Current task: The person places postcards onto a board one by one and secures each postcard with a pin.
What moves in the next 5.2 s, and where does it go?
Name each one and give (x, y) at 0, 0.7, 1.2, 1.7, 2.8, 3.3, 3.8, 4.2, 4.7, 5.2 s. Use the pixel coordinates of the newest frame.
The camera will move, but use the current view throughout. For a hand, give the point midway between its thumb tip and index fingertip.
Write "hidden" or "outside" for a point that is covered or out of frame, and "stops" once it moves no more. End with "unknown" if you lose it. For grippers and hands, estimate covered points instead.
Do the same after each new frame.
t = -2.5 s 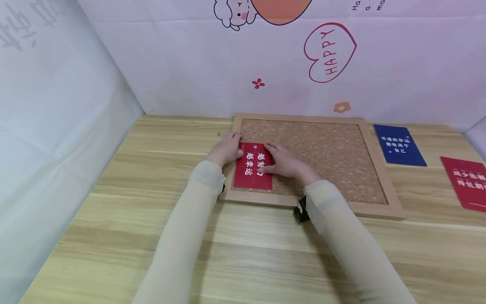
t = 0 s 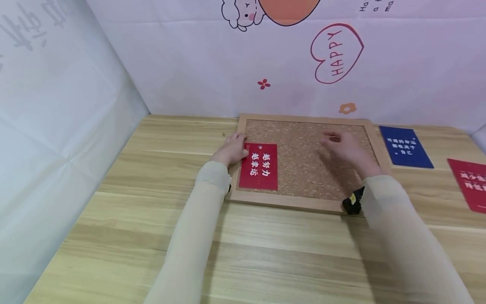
right hand: (325, 135) (401, 141) unknown

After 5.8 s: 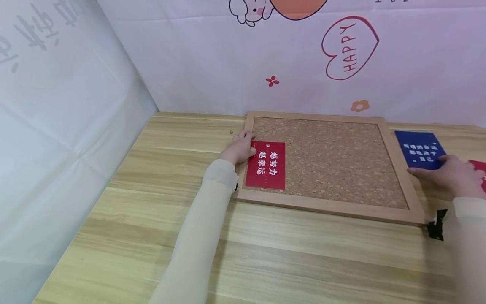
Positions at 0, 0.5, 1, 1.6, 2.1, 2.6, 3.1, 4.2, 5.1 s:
blue postcard with white text: (421, 150) (430, 152) (432, 154) (432, 155) (428, 142) (424, 129) (379, 137) (350, 153) (335, 166)
right hand: (436, 162) (441, 161) (460, 155) (461, 155) unknown

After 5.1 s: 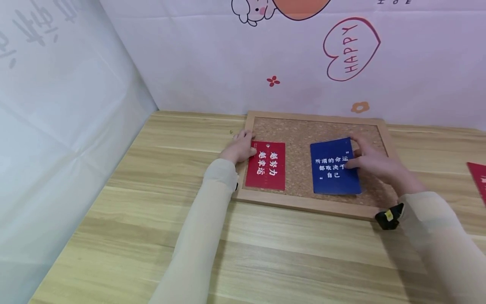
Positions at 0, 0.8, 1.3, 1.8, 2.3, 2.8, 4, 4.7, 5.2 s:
blue postcard with white text: (335, 166) (322, 169) stops
right hand: (351, 147) (338, 152) (335, 151) (335, 151) (333, 152) (331, 153) (328, 156) stops

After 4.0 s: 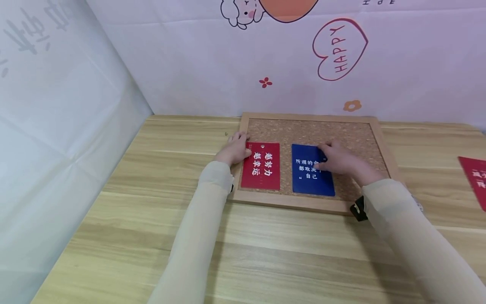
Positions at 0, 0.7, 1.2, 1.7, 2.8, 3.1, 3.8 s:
left hand: (255, 142) (255, 142) (255, 142) (254, 142) (254, 142) (255, 141) (240, 129)

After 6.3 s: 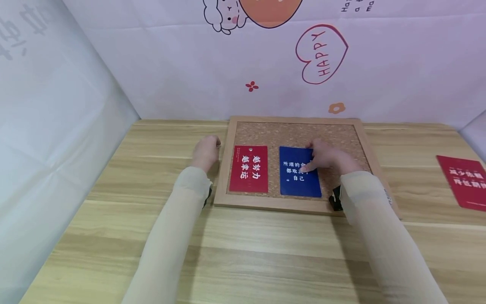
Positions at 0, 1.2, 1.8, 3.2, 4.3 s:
small metal thumbtack: (219, 144) (218, 146) (229, 136) (282, 143) (297, 147)
left hand: (223, 146) (222, 149) (235, 137) (287, 142) (302, 147)

